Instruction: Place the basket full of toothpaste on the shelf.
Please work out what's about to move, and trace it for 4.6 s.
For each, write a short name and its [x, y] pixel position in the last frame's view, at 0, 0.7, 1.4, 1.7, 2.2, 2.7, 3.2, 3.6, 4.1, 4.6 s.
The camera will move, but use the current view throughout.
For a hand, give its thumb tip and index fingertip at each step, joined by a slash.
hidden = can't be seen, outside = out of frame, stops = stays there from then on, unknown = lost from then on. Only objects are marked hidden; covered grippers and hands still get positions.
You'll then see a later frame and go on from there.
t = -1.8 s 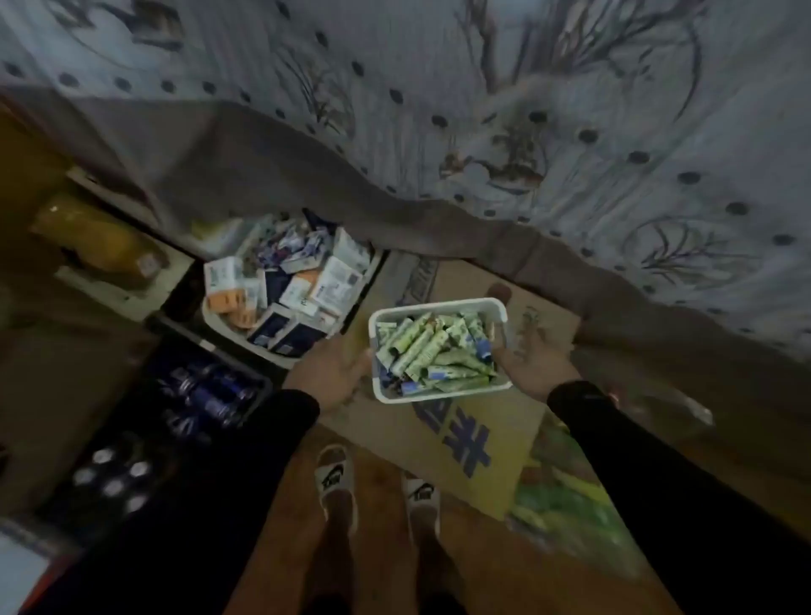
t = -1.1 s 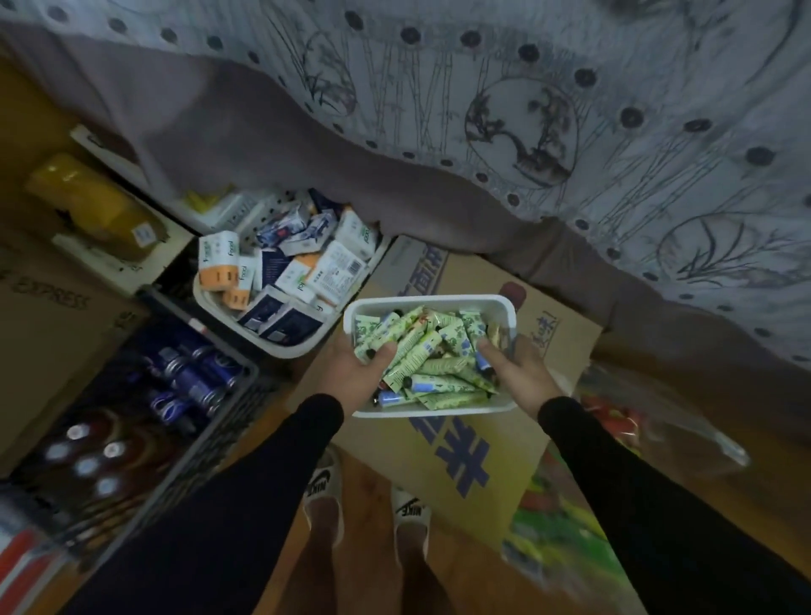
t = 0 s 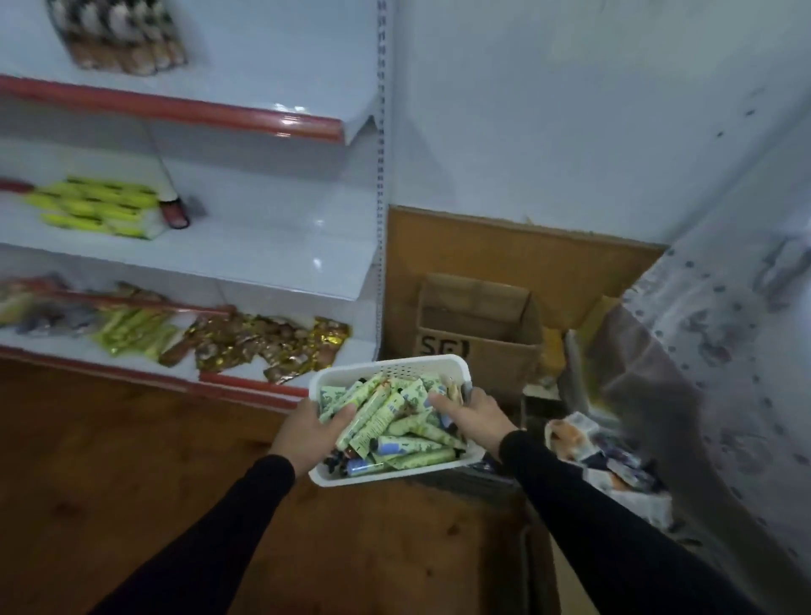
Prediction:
white plastic basket of tubes: [392, 421] outside outside outside outside outside outside outside outside outside
left hand: [356, 407]/[349, 413] outside outside outside outside outside outside outside outside outside
right hand: [426, 385]/[458, 391] outside/[8, 370] outside outside outside outside outside outside outside outside

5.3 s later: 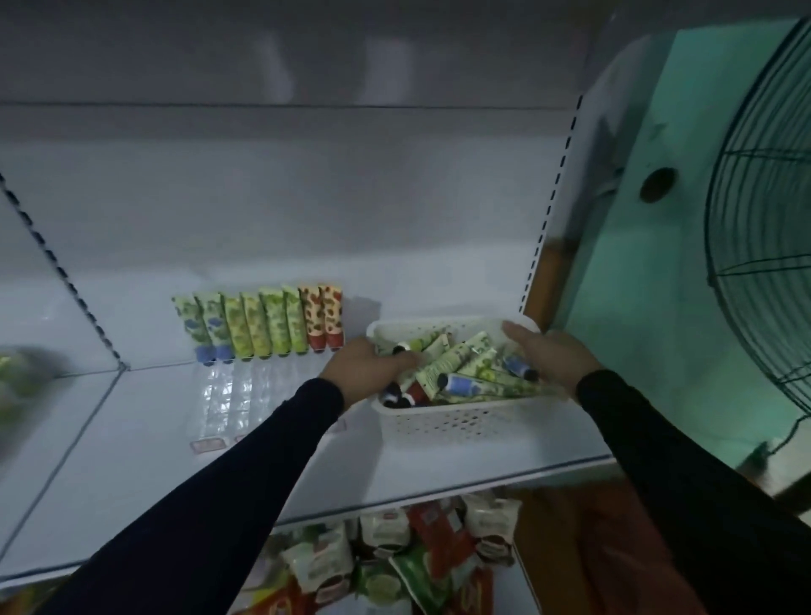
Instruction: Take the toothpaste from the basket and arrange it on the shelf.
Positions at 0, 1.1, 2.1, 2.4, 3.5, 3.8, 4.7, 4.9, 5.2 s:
white plastic basket of tubes: [461, 378] [459, 398] [459, 398] [459, 398] [490, 390] [488, 380] stops
green floral tube with black cap: hidden [475, 352] [481, 313] [433, 311] [404, 321] [378, 325] [285, 330] [278, 334] [277, 339]
green floral tube with black cap: hidden [419, 345] [406, 335] [304, 322] [368, 445] [283, 442] [177, 440] [177, 437] [176, 431]
left hand: [424, 355]/[407, 378] [413, 348]/[402, 334] [390, 317]/[385, 298] [281, 290]/[283, 275] [393, 398]/[409, 399] [316, 387]/[328, 385] [219, 378]/[228, 382] [216, 377]/[224, 374] [213, 377]/[217, 366]
right hand: [503, 320]/[529, 340] [467, 342]/[486, 349] [478, 280]/[492, 307] [443, 270]/[442, 292] [409, 284]/[413, 305] [386, 285]/[387, 307] [293, 301]/[290, 308] [285, 307]/[289, 317] [282, 312]/[295, 323]

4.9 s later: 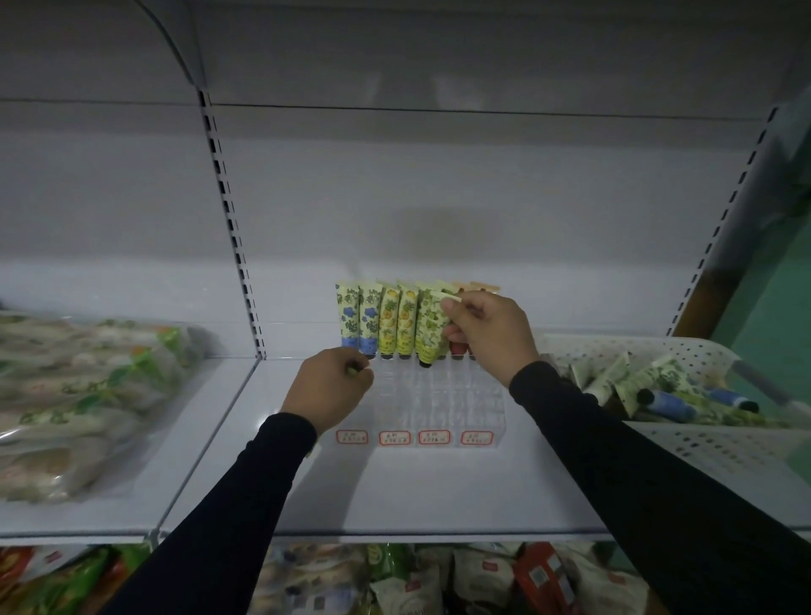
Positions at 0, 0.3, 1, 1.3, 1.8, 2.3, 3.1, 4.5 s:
green floral tube with black cap: [324, 422] [324, 417] [349, 391] [351, 385] [358, 387] [358, 389] [361, 389] [430, 347]
left hand: [365, 367]/[369, 366] [362, 367]/[365, 357] [370, 360]/[370, 332] [370, 356]/[370, 330] [376, 361]/[377, 337] [377, 360]/[379, 339] [378, 361]/[381, 340] [414, 330]/[398, 319]
right hand: [446, 301]/[445, 313] [441, 307]/[446, 322] [436, 306]/[449, 333] [433, 306]/[442, 330] [436, 306]/[453, 332] [434, 302]/[451, 331] [432, 301]/[454, 332] [454, 323]/[447, 344]

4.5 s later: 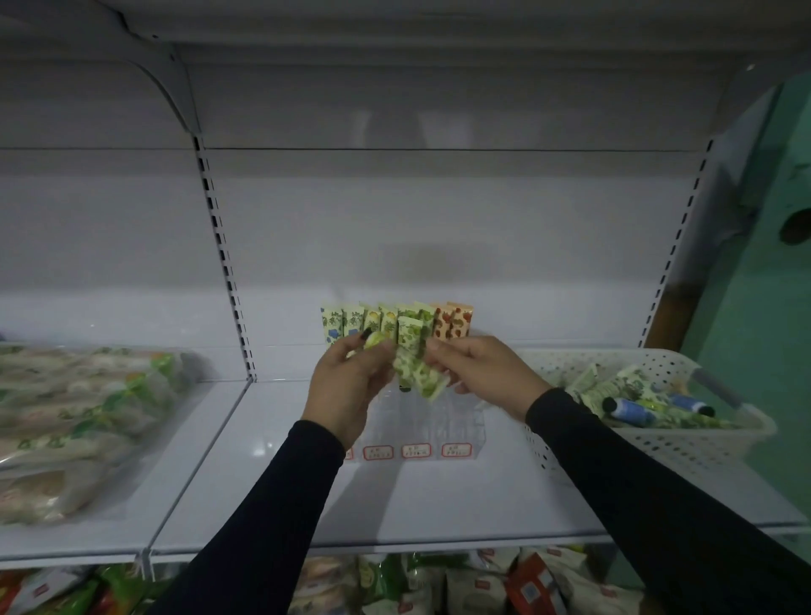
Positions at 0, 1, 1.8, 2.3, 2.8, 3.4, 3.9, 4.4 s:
green floral tube with black cap: [408, 364] [445, 343] [434, 346] [428, 352] stops
left hand: [393, 348]/[378, 338] [321, 389]/[304, 382] [310, 440]/[298, 413] [311, 442]/[298, 420] stops
right hand: [428, 341]/[423, 360] [448, 329]/[449, 337] [435, 328]/[454, 347] [429, 333]/[442, 348] [430, 332]/[442, 349] [428, 333]/[439, 346] [428, 335]/[445, 354] [429, 338]/[444, 354]

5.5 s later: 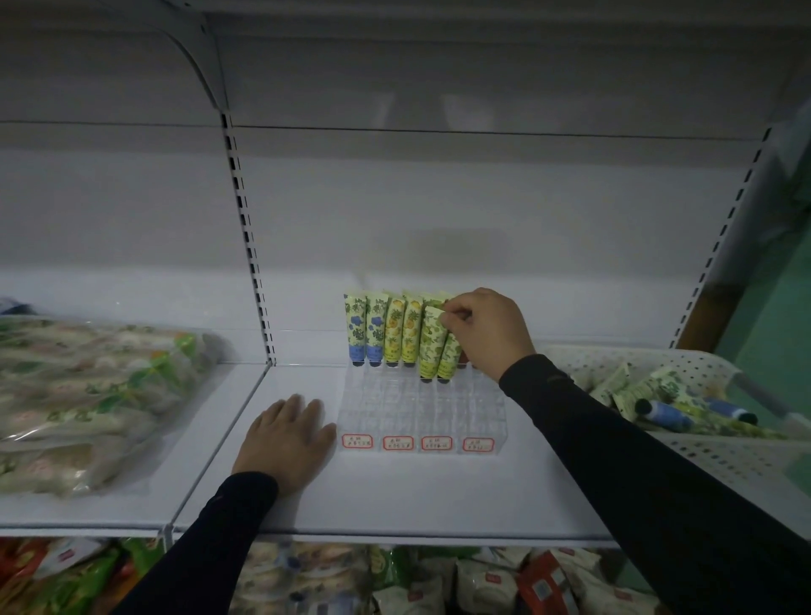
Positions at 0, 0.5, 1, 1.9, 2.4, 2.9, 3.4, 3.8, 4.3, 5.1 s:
right hand: [447, 312]/[443, 315] [442, 305]/[433, 313] [439, 308]/[434, 312] [460, 315]/[466, 309] [460, 314]/[464, 313] [454, 312]/[459, 322] [462, 310]/[471, 328] [460, 311]/[471, 329] [457, 313]/[469, 329] [431, 304]/[436, 317]

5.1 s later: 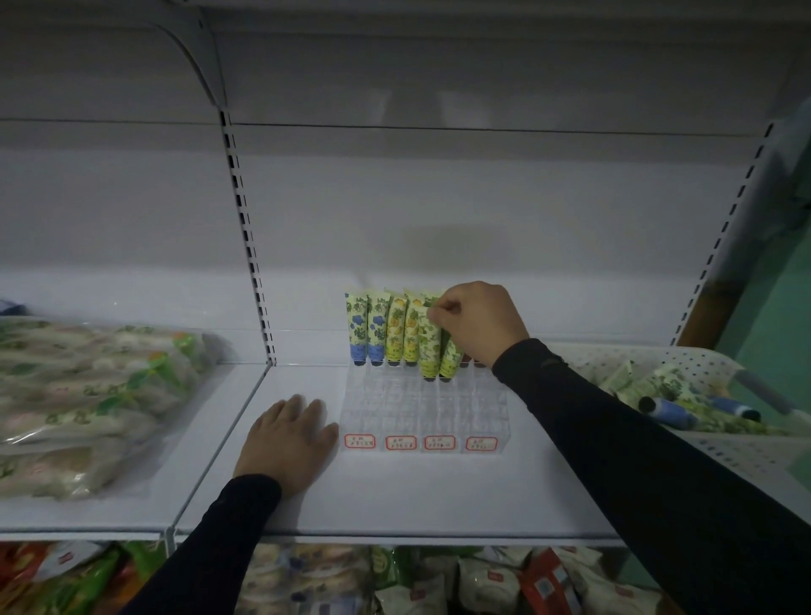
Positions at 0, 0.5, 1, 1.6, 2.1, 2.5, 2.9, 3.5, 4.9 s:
right hand: [433, 303]/[438, 316] [442, 302]/[457, 321] [439, 302]/[452, 321] [435, 293]/[451, 322] [461, 318]/[488, 342] [459, 307]/[480, 335] [458, 308]/[480, 336] [453, 302]/[482, 335] [603, 363]/[620, 375]

